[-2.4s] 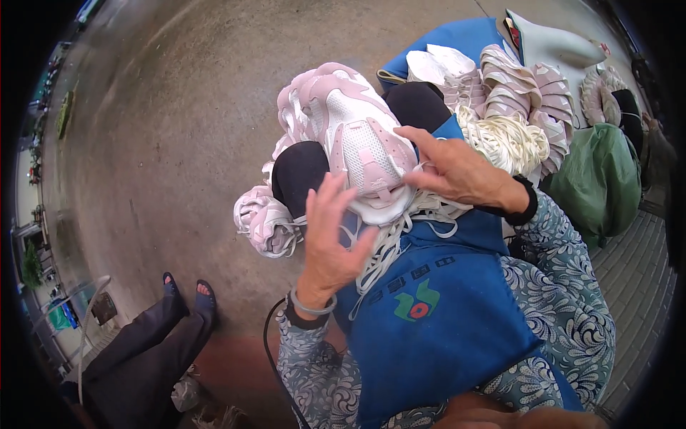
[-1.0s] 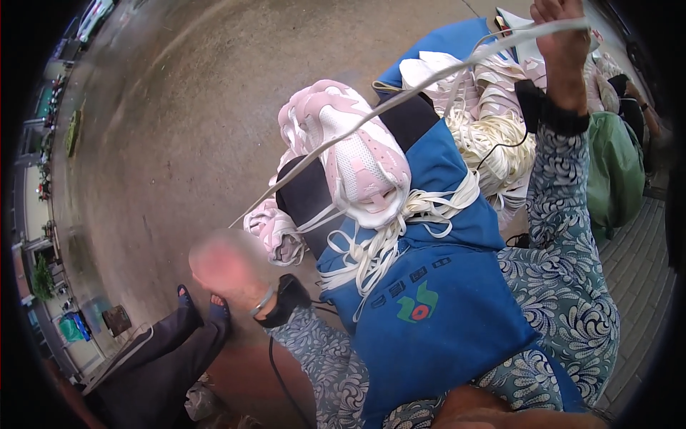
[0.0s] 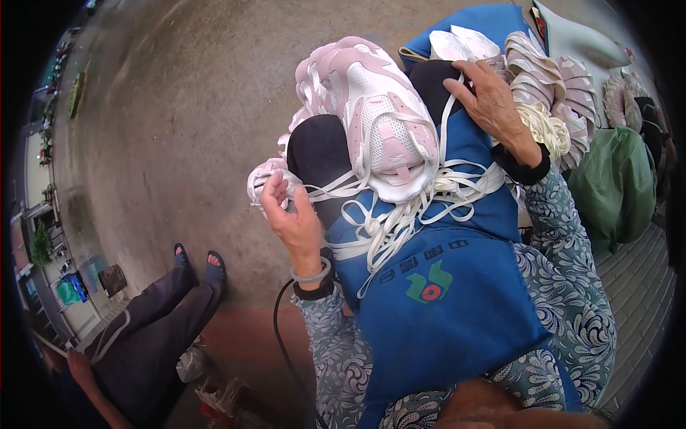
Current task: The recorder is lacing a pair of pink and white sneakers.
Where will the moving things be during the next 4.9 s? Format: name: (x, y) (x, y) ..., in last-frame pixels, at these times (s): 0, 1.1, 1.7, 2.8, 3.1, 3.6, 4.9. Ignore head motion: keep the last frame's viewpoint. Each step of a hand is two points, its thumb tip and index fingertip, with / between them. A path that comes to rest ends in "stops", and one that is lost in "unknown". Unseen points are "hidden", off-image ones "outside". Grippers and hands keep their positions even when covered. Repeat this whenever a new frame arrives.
pink and white sneaker upper: (388, 131) (388, 131) (389, 129) (389, 134) (385, 125) (378, 134) (381, 142)
white flat shoelace: (399, 117) (393, 122) (391, 132) (390, 141) (363, 156) (383, 135) (377, 135)
left hand: (298, 183)/(293, 180) (330, 184)/(325, 173) (315, 192)/(318, 182) (318, 166)/(309, 159) (372, 155)/(354, 163) (343, 117)/(336, 125) (352, 114)/(347, 115)
right hand: (457, 82)/(460, 63) (425, 122)/(424, 118) (419, 99)/(420, 97) (397, 100)/(398, 94) (392, 103)/(393, 98) (381, 103)/(381, 98) (374, 98)/(368, 83)

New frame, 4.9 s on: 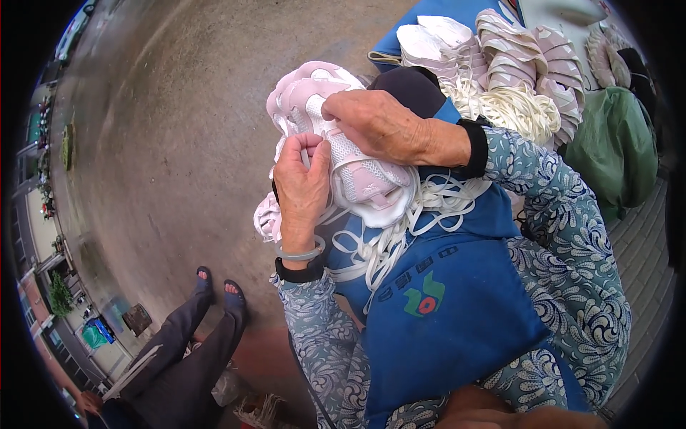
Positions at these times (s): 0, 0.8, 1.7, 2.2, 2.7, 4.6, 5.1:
pink and white sneaker upper: (359, 166) (357, 166) (357, 161) (357, 157) stops
white flat shoelace: (354, 160) (357, 161) (358, 160) (340, 128) (343, 127) (326, 161) (341, 125)
left hand: (326, 143)/(322, 144) (332, 149)/(325, 146) (330, 137)/(323, 133) (280, 171)/(281, 172) (302, 150)/(310, 157) (159, 352)/(162, 346) (319, 154)/(312, 140)
right hand: (342, 125)/(332, 112) (341, 127)/(347, 120) (354, 123)/(357, 118) (568, 363)/(540, 377) unknown

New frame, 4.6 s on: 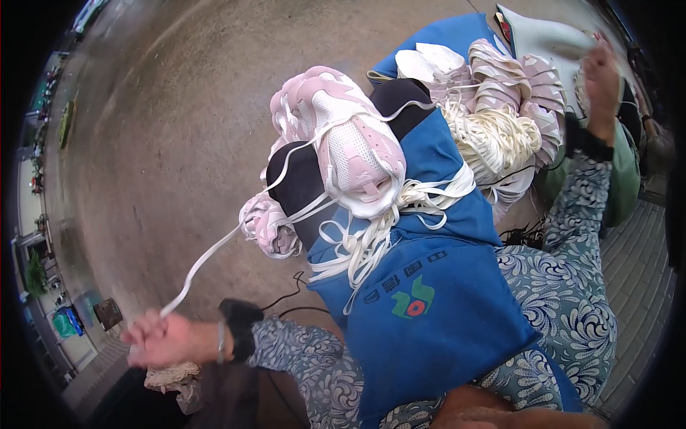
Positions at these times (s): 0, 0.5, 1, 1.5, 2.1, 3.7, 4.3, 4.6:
white flat shoelace: (334, 122) (339, 126) (341, 126) (342, 125) (341, 127) (347, 128) (346, 122) (351, 118)
left hand: (127, 327)/(132, 321) (316, 150)/(310, 138) (292, 144)/(289, 136) (325, 167)/(324, 170) (316, 152)/(319, 151) (330, 129)/(323, 128) (328, 125)/(321, 126) (348, 135)/(332, 119)
right hand: (595, 48)/(591, 45) (374, 125)/(362, 114) (394, 115)/(384, 103) (434, 135)/(430, 123) (405, 116)/(403, 112) (366, 119)/(376, 117) (371, 149)/(377, 120) (381, 127)/(383, 114)

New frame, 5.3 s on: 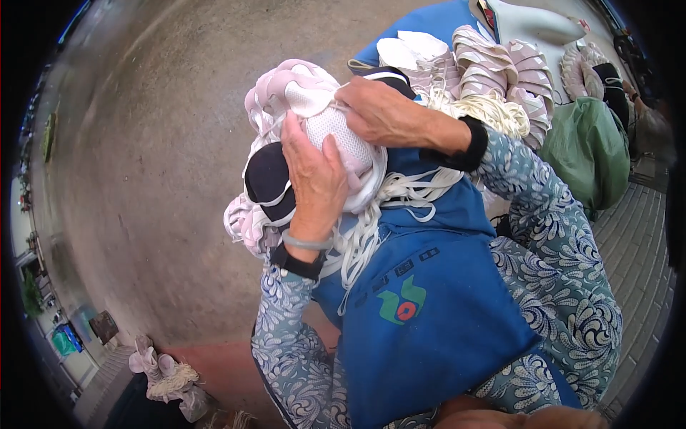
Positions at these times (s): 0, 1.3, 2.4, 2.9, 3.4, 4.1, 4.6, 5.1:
pink and white sneaker upper: (337, 135) (338, 160) (334, 158) (338, 163) (332, 162) (344, 141) (331, 137) (333, 142)
white flat shoelace: (325, 109) (310, 130) (312, 126) (304, 134) (305, 138) (317, 100) (416, 130) (358, 171)
left hand: (334, 139)/(293, 110) (321, 138)/(317, 134) (302, 141)/(308, 127) (302, 140)/(302, 124) (311, 144)/(303, 131) (358, 188)/(331, 145) (332, 138)/(363, 154) (396, 194)/(401, 204)
right hand: (352, 117)/(342, 107) (329, 134)/(323, 124) (322, 140)/(336, 128) (319, 140)/(330, 129) (319, 143)/(331, 130) (345, 51)/(368, 88) unknown

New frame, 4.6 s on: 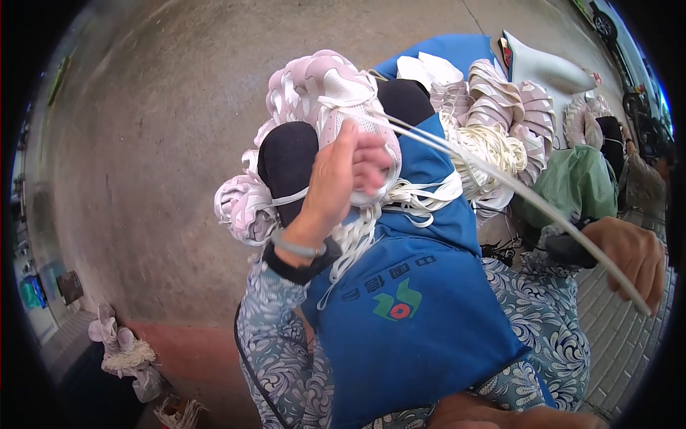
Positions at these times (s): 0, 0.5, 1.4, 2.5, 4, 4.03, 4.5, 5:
pink and white sneaker upper: (352, 127) (352, 132) (352, 132) (357, 132) (353, 146) (356, 145) (366, 126) (372, 133)
white flat shoelace: (429, 139) (377, 160) (363, 167) (357, 116) (229, 173) (229, 170) (345, 79) (441, 6)
left hand: (354, 126)/(378, 149) (408, 190)/(408, 202) (353, 152)/(374, 173) (351, 144)/(370, 154) (106, 287)/(134, 314) (106, 283)/(129, 304) (241, 169)/(282, 167) (350, 97)/(353, 111)

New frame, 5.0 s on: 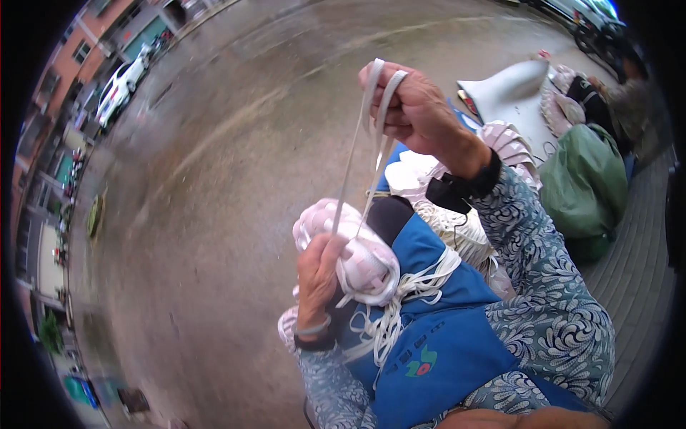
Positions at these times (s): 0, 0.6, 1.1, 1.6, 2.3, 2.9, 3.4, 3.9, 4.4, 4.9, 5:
white flat shoelace: (354, 161) (358, 243) (325, 261) (341, 254) (342, 240) (334, 244) (339, 229) (343, 240) stops
left hand: (339, 238)/(346, 245) (189, 313)/(202, 311) (162, 392)/(157, 379) (181, 399)/(177, 394) (325, 252)/(323, 251) (340, 265)/(338, 264) (336, 256)/(333, 255) (342, 245)/(337, 242) (342, 242)/(338, 241) (322, 262)/(324, 264) (320, 261)/(321, 262)
right hand: (375, 69)/(366, 89) (462, 43)/(454, 42) (358, 220)/(357, 224) (390, 130)/(387, 154) (361, 232)/(361, 228) (361, 237)/(362, 231) (355, 216)/(357, 211) (356, 236)/(358, 228) (346, 230)/(348, 222) (366, 220)/(363, 218) (368, 226)/(365, 223)

